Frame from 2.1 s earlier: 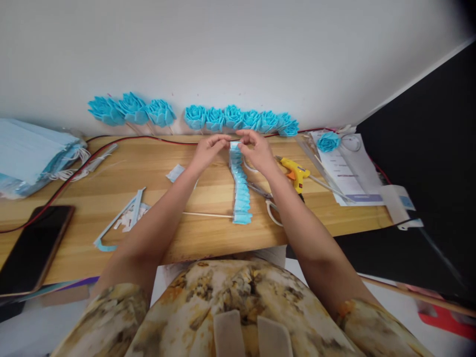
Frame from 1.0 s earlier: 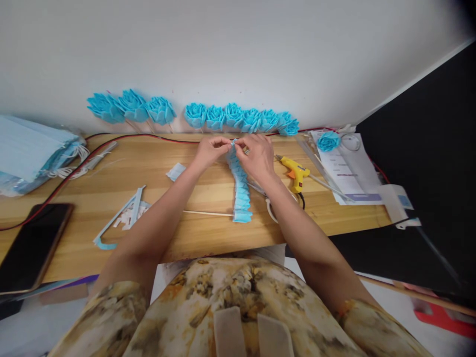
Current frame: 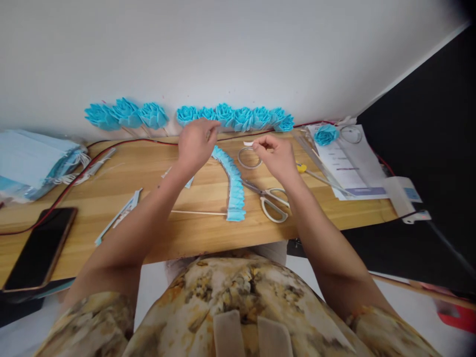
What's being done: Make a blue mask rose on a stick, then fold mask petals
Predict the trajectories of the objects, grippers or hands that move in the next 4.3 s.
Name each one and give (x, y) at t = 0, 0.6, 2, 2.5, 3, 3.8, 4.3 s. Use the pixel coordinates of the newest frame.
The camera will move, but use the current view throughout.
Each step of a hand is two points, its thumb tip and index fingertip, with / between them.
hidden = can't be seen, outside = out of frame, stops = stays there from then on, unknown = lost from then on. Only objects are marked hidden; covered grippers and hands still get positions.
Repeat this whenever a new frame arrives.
white-handled scissors: (266, 196) (266, 196) (324, 153) (304, 152) stops
small white tape backing piece: (248, 144) (174, 151) hidden hidden hidden hidden hidden
left hand: (215, 133)/(223, 126) (173, 154)/(171, 160) unknown
right hand: (255, 145)/(253, 148) (257, 180)/(248, 174) (325, 162)/(327, 145) (306, 142)/(303, 132) (249, 170)/(245, 162) (237, 139)/(230, 135) (233, 143)/(232, 145)

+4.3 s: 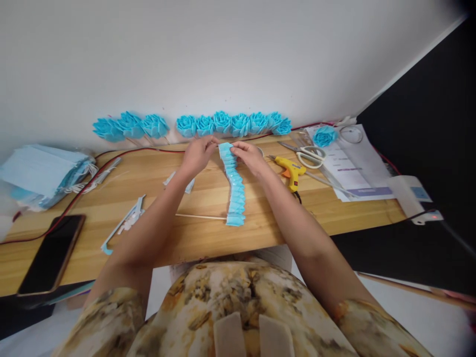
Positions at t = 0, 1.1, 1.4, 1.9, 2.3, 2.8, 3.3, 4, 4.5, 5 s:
yellow hot glue gun: (291, 170) (291, 170) (291, 170) (291, 170) (291, 170) (291, 169) (290, 169) (316, 179) (277, 220) (262, 228)
left hand: (214, 145)/(218, 145) (202, 216)/(204, 218) (196, 219)/(199, 221) (197, 223)/(201, 224) stops
right hand: (229, 148)/(230, 151) (231, 139)/(229, 143) (231, 137)/(226, 146) unknown

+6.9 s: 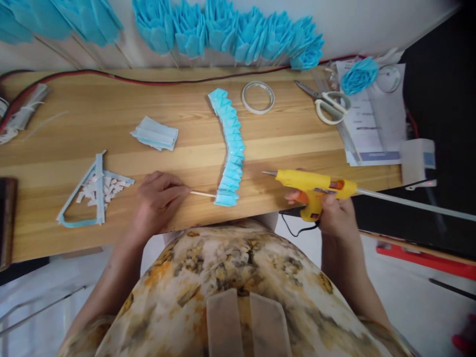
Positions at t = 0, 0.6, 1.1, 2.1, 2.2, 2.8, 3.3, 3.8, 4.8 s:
blue mask petal strip: (234, 145) (234, 145) (234, 145) (234, 145) (234, 145) (234, 145) (234, 149) (235, 137) (234, 132)
thin wooden stick: (191, 192) (191, 191) (191, 192) (191, 192) (190, 192) (190, 191) (191, 192) (189, 189) (192, 182)
yellow hot glue gun: (315, 186) (336, 137) (313, 124) (314, 128) stops
left hand: (186, 190)/(191, 192) (186, 191)/(190, 192) (186, 191)/(189, 193) (186, 191)/(190, 191) (186, 191)/(190, 192) (186, 190)/(189, 191) (185, 190)/(190, 191) (185, 189)/(189, 189) (181, 181)/(190, 183)
right hand: (319, 195)/(293, 191) (340, 134)/(326, 143) (317, 140)/(314, 133) (308, 109)/(306, 93) (282, 131)/(275, 117) (237, 87)/(232, 92) (227, 92)/(224, 97) (237, 61)/(239, 74) (236, 61)/(225, 70)

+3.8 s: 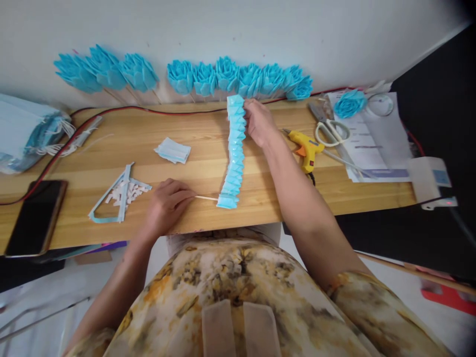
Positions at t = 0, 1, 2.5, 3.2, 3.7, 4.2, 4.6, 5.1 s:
blue mask petal strip: (236, 153) (235, 149) (229, 151) stops
right hand: (239, 98)/(241, 106) (238, 98)/(230, 104) (225, 103)/(223, 109) (229, 107)/(229, 107) (227, 108)/(227, 109) stops

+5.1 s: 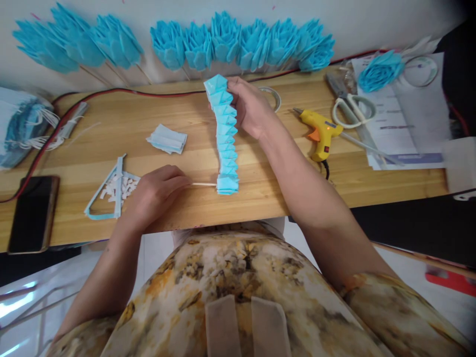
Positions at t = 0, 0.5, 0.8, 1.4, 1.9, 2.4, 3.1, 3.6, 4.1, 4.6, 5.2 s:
blue mask petal strip: (225, 136) (225, 133) (225, 133) (224, 134) (224, 132) (222, 132) (218, 143) (215, 144) (216, 142) (215, 143) (217, 138)
thin wooden stick: (193, 183) (194, 178) (193, 180) (192, 180) (191, 175) stops
left hand: (184, 182)/(190, 186) (189, 180)/(191, 182) (187, 179)/(191, 182) (187, 182)/(191, 184) (186, 177)/(190, 178) stops
right hand: (225, 84)/(223, 86) (222, 80)/(223, 87) (223, 84)/(224, 87) (225, 83)/(222, 86) (225, 83)/(222, 86) (217, 86)/(223, 93) (210, 85)/(206, 102) (211, 131)/(209, 108) (216, 136)/(207, 125) (214, 130)/(207, 120) (218, 137)/(208, 114)

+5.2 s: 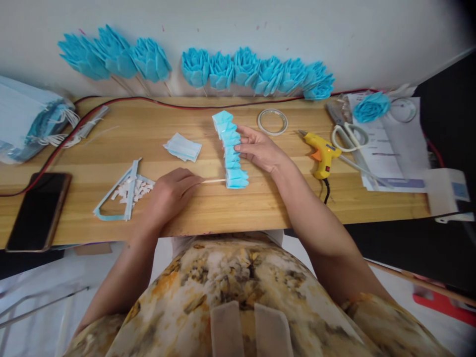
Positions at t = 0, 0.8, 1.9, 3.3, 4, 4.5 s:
blue mask petal strip: (231, 151) (230, 149) (229, 151) (230, 155) (232, 158) (233, 160)
right hand: (234, 151)/(225, 129) (235, 150)/(226, 132) (234, 157)/(224, 136) (232, 158)/(228, 154) stops

